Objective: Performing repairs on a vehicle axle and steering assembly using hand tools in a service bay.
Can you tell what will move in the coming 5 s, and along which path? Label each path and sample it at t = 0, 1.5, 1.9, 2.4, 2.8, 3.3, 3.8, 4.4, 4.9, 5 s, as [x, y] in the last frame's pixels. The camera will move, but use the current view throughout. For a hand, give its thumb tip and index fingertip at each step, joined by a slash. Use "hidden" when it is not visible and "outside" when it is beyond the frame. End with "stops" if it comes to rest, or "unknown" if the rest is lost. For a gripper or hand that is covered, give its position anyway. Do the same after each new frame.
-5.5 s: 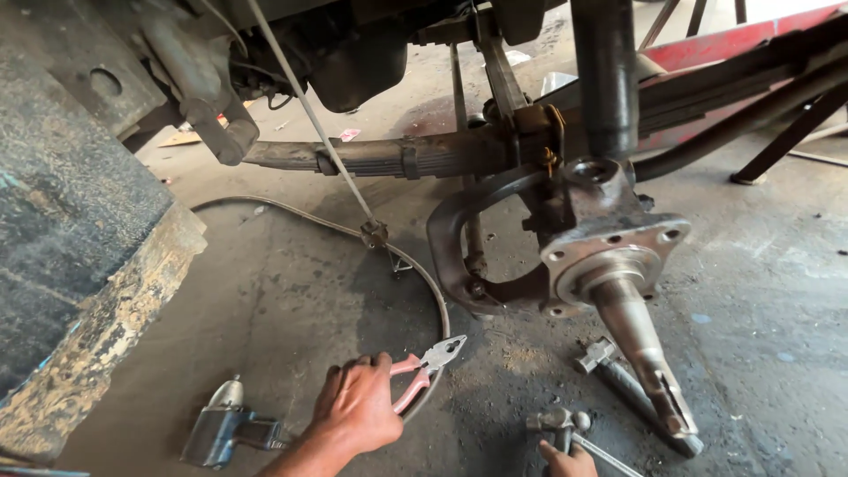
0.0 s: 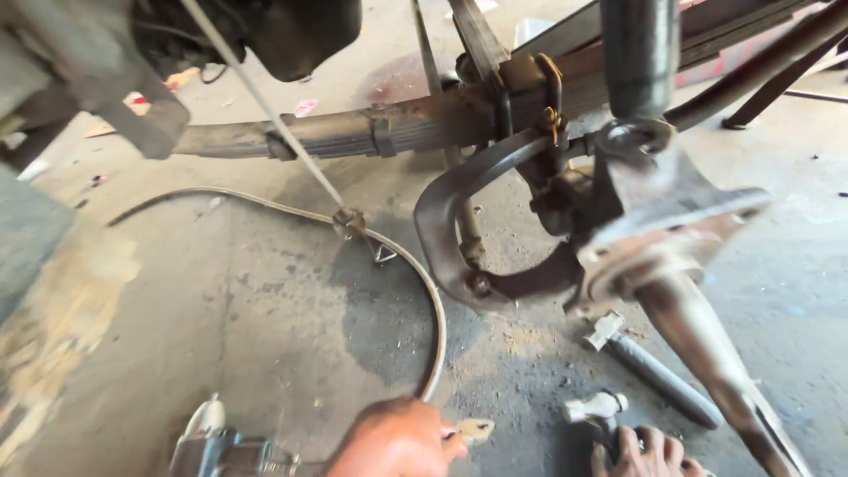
pink-handled pliers: [453, 432] [417, 453] [449, 427] [479, 414] [500, 410] [549, 408] [578, 369] [554, 333] [567, 345] [572, 355]
ball-peen hammer: [607, 429] [598, 422] [582, 455] [561, 471] stops
thin metal pin: hidden hidden hidden hidden hidden [497, 316] [497, 305] [493, 297] [499, 299] [506, 305]
left hand: outside outside/[390, 446] outside/[415, 440] [485, 418]/[468, 437] [506, 413]/[511, 432] [561, 406]/[525, 437] [580, 345]/[576, 359] [585, 336]/[571, 331] [596, 339]/[594, 347] [599, 338]/[594, 351]
right hand: [598, 442]/[624, 424] [590, 410]/[591, 416] [562, 463]/[577, 455] [491, 476]/[457, 424] outside/[523, 406] outside/[550, 404] [655, 441]/[590, 372] [621, 418]/[617, 369] [629, 439]/[626, 377] [622, 453]/[614, 405]

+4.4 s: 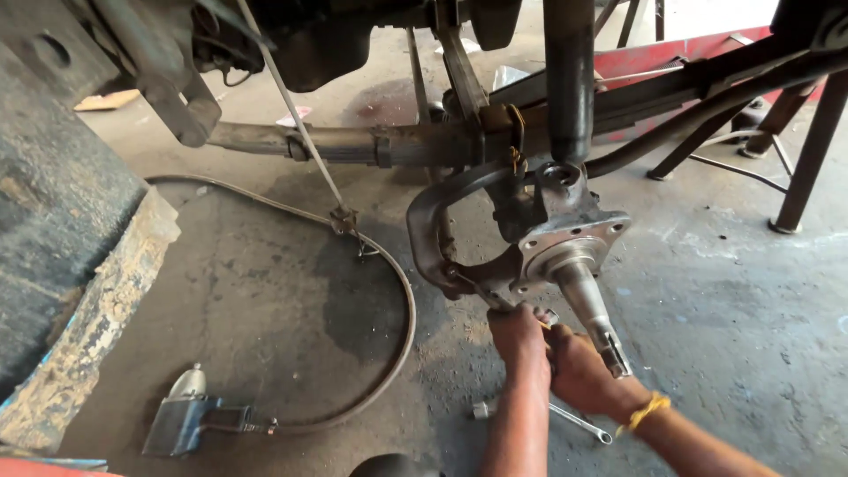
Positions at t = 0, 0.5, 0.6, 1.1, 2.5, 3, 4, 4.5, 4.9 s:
pink-handled pliers: [506, 309] [512, 317] [515, 324] [515, 311] [596, 349] [667, 434] hidden hidden hidden
thin metal pin: [466, 281] [470, 282] [475, 287] [474, 283] hidden [596, 374] [652, 342] [643, 342] [565, 347]
left hand: [526, 310]/[518, 309] [534, 316]/[532, 323] [536, 315]/[532, 325] [538, 315]/[540, 317] [559, 363]/[564, 363] [667, 418]/[675, 423] [659, 362]/[670, 358] [650, 364]/[658, 359] [576, 365]/[581, 358]
right hand: [546, 366]/[546, 335] [548, 371]/[549, 334] [543, 380]/[541, 354] [553, 379]/[562, 325] [563, 443]/[567, 391] outside/[729, 473] unknown

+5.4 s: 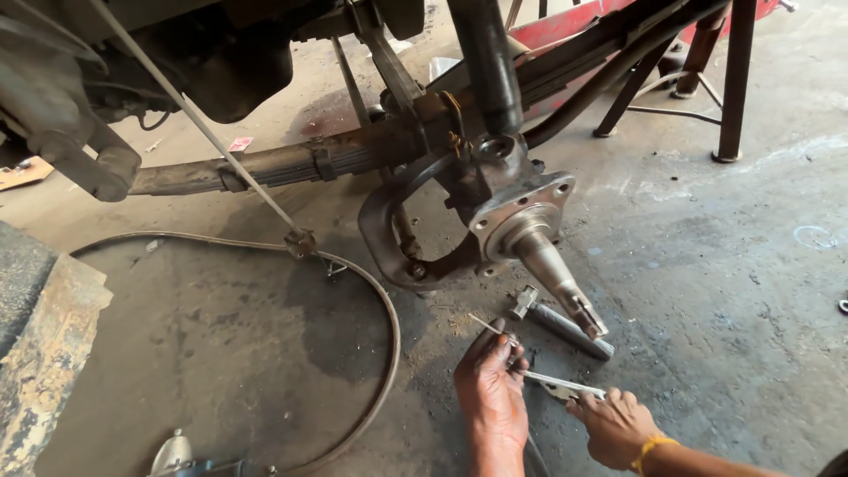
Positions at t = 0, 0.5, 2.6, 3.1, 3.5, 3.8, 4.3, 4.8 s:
pink-handled pliers: [578, 401] [576, 412] [575, 420] stops
thin metal pin: [486, 325] [457, 323] [397, 262] hidden hidden hidden [462, 310] [455, 267]
left hand: [499, 338]/[502, 323] [481, 332]/[486, 327] [381, 260]/[389, 258] [386, 260]/[391, 258] [404, 274]/[405, 268] [449, 311]/[446, 303] [460, 305]/[452, 292] [433, 285]/[411, 244]
right hand: [598, 431]/[572, 404] [595, 441]/[594, 417] unknown

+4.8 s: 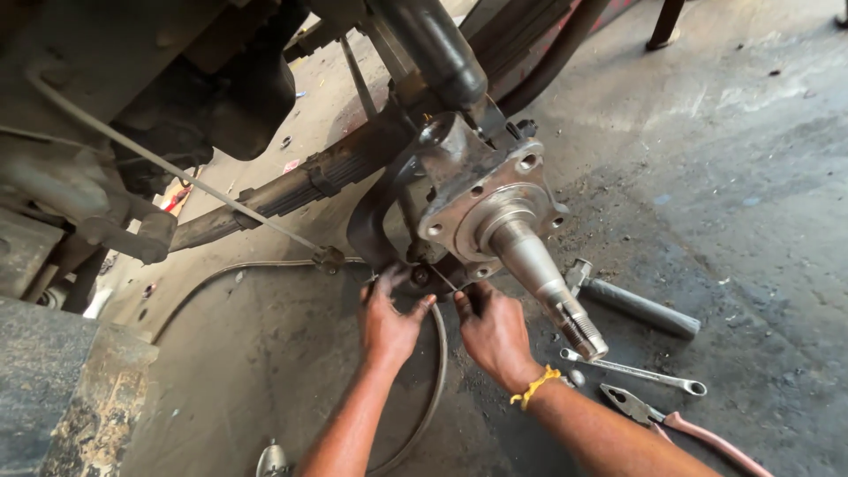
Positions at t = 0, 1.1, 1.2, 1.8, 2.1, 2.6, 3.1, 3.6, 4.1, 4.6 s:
ball-peen hammer: [574, 380] [574, 380] [574, 380] [574, 380] [574, 380] [574, 380] [574, 380] [569, 418] [505, 357] [469, 353]
left hand: [432, 300]/[398, 261] [439, 293]/[403, 264] [438, 292]/[403, 265] [432, 294]/[403, 263] [431, 291]/[403, 264] [435, 295]/[406, 262] [435, 298]/[421, 274] [426, 300]/[419, 294] [414, 302]/[419, 291] [408, 303]/[414, 288]
right hand: [457, 293]/[465, 296] [456, 312]/[459, 296] [456, 310]/[457, 294] [457, 312]/[451, 296] [444, 300]/[445, 294] [450, 285]/[447, 293] [460, 296]/[472, 310] [573, 440]/[589, 410] [506, 362]/[505, 359] [482, 348]/[465, 346]

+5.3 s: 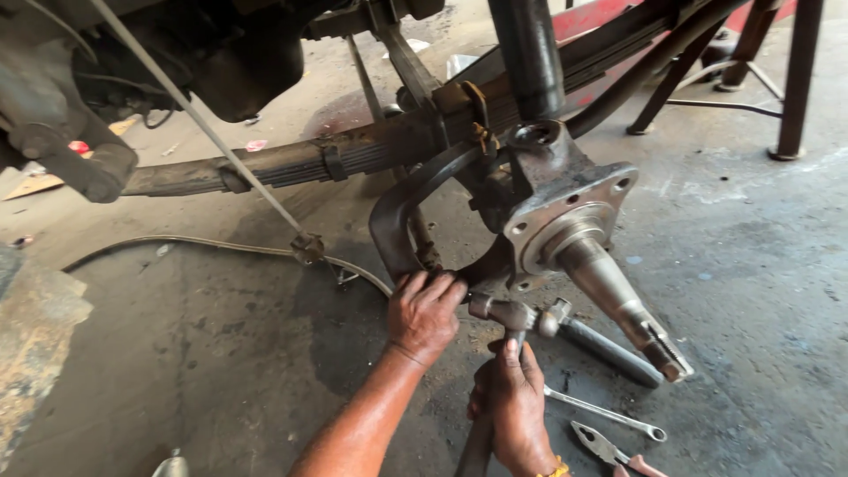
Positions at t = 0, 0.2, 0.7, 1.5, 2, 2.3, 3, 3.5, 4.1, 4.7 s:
pink-handled pliers: [621, 460] [621, 460] [621, 460] [621, 460] [615, 438] [475, 380] [455, 352] [457, 347] [451, 349] [448, 349]
ball-peen hammer: [511, 342] [511, 345] [515, 349] outside stops
left hand: [450, 299]/[461, 285] [447, 298]/[460, 284] [449, 299]/[459, 287] [408, 270]/[414, 243] [417, 370]/[418, 365] [496, 384]/[476, 396] [467, 347]/[454, 388] [464, 344]/[459, 368] [458, 348]/[465, 360] [427, 431]/[409, 326]
right hand: [516, 346]/[495, 351] [521, 344]/[501, 346] [516, 343]/[497, 348] [593, 458]/[597, 431] [612, 441]/[648, 433] [473, 451]/[474, 400] [435, 428]/[433, 392] [415, 403]/[424, 387] [414, 400]/[431, 377] [417, 388]/[408, 375]

